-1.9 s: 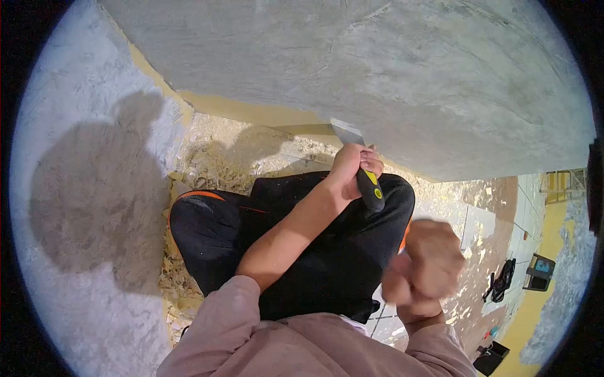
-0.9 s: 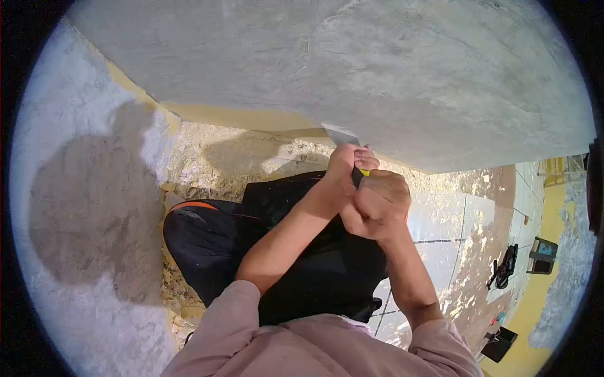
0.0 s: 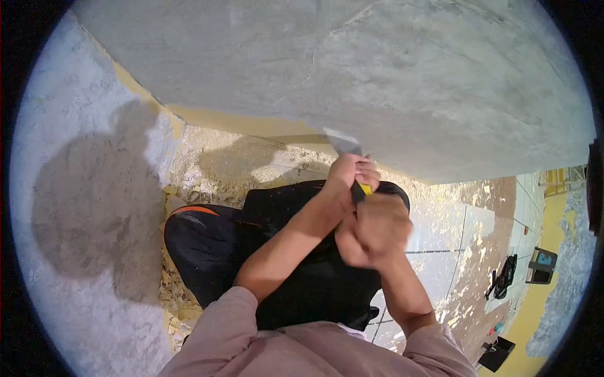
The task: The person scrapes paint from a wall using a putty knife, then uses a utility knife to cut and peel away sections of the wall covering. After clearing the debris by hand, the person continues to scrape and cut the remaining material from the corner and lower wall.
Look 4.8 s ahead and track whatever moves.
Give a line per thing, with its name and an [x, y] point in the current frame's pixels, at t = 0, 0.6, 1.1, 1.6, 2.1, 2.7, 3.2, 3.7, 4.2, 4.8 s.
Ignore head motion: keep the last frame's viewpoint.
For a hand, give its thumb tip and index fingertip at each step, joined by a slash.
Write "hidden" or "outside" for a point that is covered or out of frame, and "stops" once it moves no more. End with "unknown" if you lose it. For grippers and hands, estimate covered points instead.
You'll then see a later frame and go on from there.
putty knife with black and yellow handle: [355, 168] [348, 168] [350, 176] [348, 173] [346, 175] [341, 172] [336, 167] [349, 168] [329, 172] [342, 169]
left hand: [369, 159]/[363, 157] [364, 158]/[347, 161] [364, 160]/[362, 156] [359, 165]/[357, 160] [358, 159]/[353, 160] [355, 155]/[343, 160] [347, 153]/[337, 158] [363, 155]/[354, 160] [337, 153]/[333, 156] [353, 154]/[352, 161]
right hand: [353, 217]/[366, 229] [320, 219]/[339, 223] [338, 266]/[362, 283] [344, 236]/[359, 247] [364, 236]/[375, 254] [350, 227]/[360, 238] [320, 214]/[340, 225] [360, 228]/[379, 250] [364, 226]/[381, 244] [339, 209]/[356, 187]

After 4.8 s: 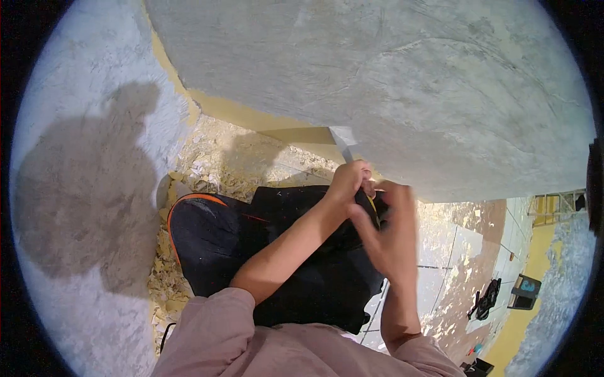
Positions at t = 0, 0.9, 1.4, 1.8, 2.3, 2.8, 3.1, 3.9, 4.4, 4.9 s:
putty knife with black and yellow handle: [357, 175] [353, 171] [354, 171] [348, 171] [344, 174] [324, 165] [286, 149] [286, 157] [286, 158] [254, 143]
left hand: [369, 163]/[367, 169] [333, 143]/[353, 161] [329, 142]/[351, 154] [328, 140]/[348, 158] [322, 139]/[343, 156] [305, 137]/[323, 152] [270, 132]/[292, 137] [269, 130]/[286, 143] [267, 130]/[286, 142] [239, 117]/[257, 125]
right hand: [361, 207]/[377, 189] [366, 189]/[367, 170] [365, 193]/[362, 174] [359, 191]/[361, 170] [347, 185]/[347, 166] [333, 184]/[336, 166] [301, 166]/[302, 151] [292, 172]/[291, 155] [290, 169]/[290, 153] [262, 152]/[261, 139]

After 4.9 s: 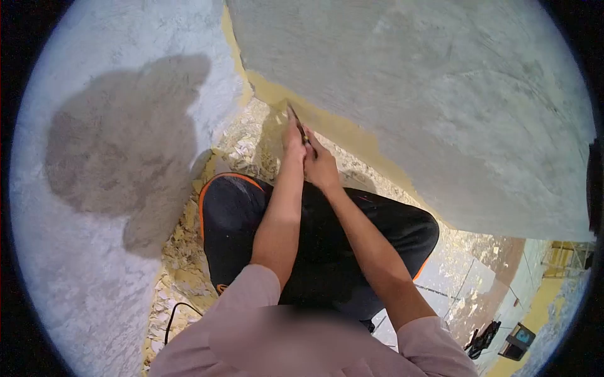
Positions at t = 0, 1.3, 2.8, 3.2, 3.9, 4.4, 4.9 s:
putty knife with black and yellow handle: [303, 136] [318, 140] [318, 138] [320, 142] [327, 145] [321, 138] [336, 156]
left hand: [292, 107]/[309, 119] [302, 111]/[316, 126] [301, 107]/[315, 120] [305, 112]/[319, 127] [316, 120]/[326, 134] [305, 115]/[322, 125] [321, 126]/[334, 136]
right hand: [310, 145]/[311, 133] [325, 153]/[330, 137] [324, 152]/[326, 137] [327, 156]/[329, 140] [330, 161]/[333, 143] [326, 153]/[330, 140] [339, 166]/[341, 150]

